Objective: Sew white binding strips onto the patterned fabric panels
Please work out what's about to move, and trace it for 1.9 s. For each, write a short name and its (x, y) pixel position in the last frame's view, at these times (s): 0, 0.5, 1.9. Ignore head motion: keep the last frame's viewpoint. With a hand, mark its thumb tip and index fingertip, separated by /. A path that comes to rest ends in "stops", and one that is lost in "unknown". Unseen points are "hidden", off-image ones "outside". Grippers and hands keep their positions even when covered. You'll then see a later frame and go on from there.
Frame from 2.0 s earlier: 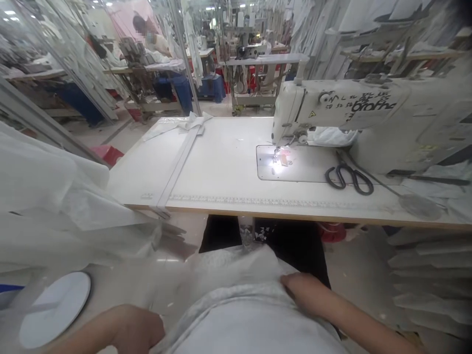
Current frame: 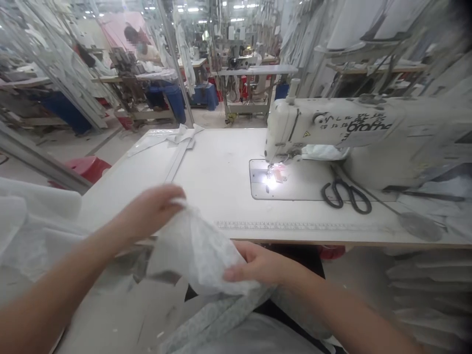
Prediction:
leopard-patterned white fabric panel: (198, 251) (221, 211) (236, 205)
white binding strip: (302, 317) (302, 317) (287, 291)
left hand: (190, 202)/(188, 203) (228, 192)/(226, 173) (264, 267)/(271, 269)
right hand: (223, 271)/(218, 263) (297, 257)/(305, 268) (301, 291)/(304, 300)

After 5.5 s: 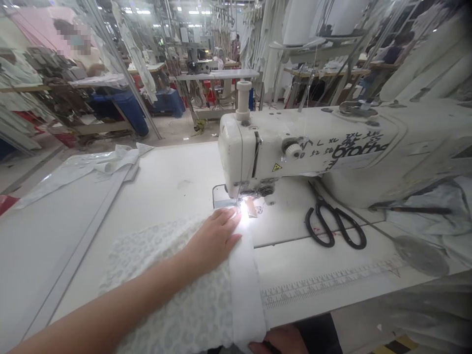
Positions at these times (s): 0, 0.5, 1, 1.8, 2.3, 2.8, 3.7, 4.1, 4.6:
leopard-patterned white fabric panel: (173, 280) (171, 289) (172, 284) (177, 273) (176, 275) (165, 287) (177, 261) (176, 255) (177, 247)
white binding strip: (245, 280) (245, 283) (242, 287) (249, 282) (244, 285) (244, 307) (244, 267) (242, 264) (246, 269)
left hand: (240, 234)/(246, 218) (239, 239)/(244, 223) (238, 237)/(240, 218) (182, 259)/(183, 232) (180, 252)/(182, 225) (238, 319)/(244, 276) (232, 219)/(230, 204) (234, 234)/(237, 211) outside

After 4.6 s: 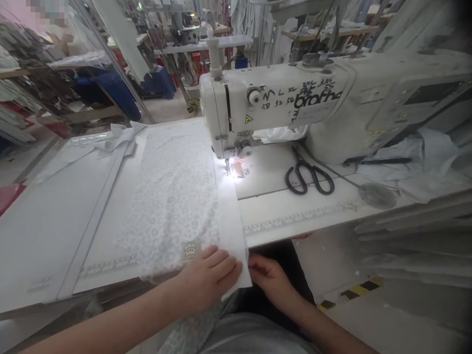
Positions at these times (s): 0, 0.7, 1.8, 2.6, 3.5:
leopard-patterned white fabric panel: (176, 202) (179, 204) (172, 192) (171, 181) (175, 166)
white binding strip: (231, 211) (234, 216) (234, 224) (222, 190) (211, 145)
left hand: (233, 273)/(242, 266) (244, 293)/(252, 288) (228, 233)/(234, 217) (224, 212)/(233, 201) (218, 178)/(220, 169)
right hand: (243, 269)/(242, 273) (253, 288)/(257, 298) (254, 285)/(248, 291) (241, 229)/(235, 238) (230, 180)/(229, 187)

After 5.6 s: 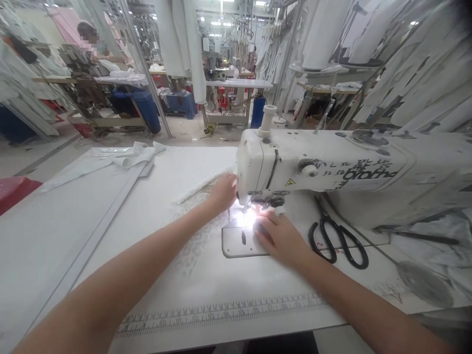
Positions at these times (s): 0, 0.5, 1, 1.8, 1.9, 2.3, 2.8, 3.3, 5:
leopard-patterned white fabric panel: hidden (154, 220) (125, 233) (171, 204) (170, 204) (170, 202) (169, 202) (171, 200) hidden
white binding strip: hidden (195, 193) (128, 271) (164, 230) (163, 229) (160, 228) (160, 226) (160, 225) hidden
right hand: (259, 231)/(255, 227) (237, 256)/(225, 247) (149, 340)/(172, 266) (252, 256)/(248, 233) (252, 256)/(249, 232) (251, 251)/(248, 227) (251, 250)/(248, 225) (252, 251)/(248, 224) (333, 250)/(342, 255)

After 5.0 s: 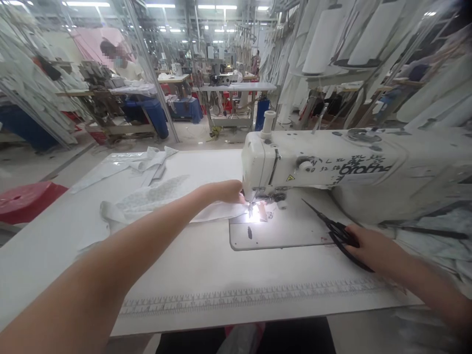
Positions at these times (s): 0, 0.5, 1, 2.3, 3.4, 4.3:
leopard-patterned white fabric panel: hidden (148, 235) (151, 267) (175, 273) (169, 280) outside
white binding strip: hidden (112, 268) (114, 314) (137, 317) (132, 330) hidden
black scissors: (339, 233) (267, 280) (287, 323) (314, 348) (352, 232) (352, 232)
right hand: (337, 244)/(345, 249) (269, 322)/(271, 293) outside outside (265, 348)/(264, 338) unknown

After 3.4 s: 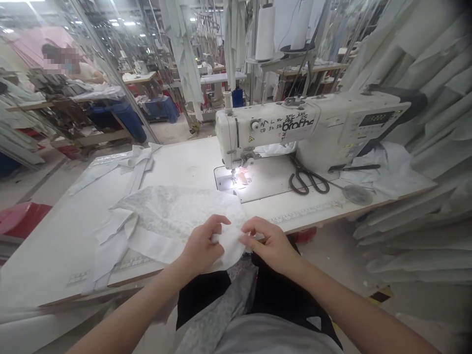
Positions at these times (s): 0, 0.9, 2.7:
leopard-patterned white fabric panel: (177, 218) (197, 291) (150, 323)
white binding strip: (159, 246) (155, 317) (159, 331)
patterned binding strip: (225, 305) hidden (240, 315)
left hand: (215, 244)/(227, 227) (274, 341)/(271, 328) (83, 312)/(85, 299)
right hand: (244, 236)/(244, 235) (266, 340)/(265, 295) (331, 318)/(323, 321)

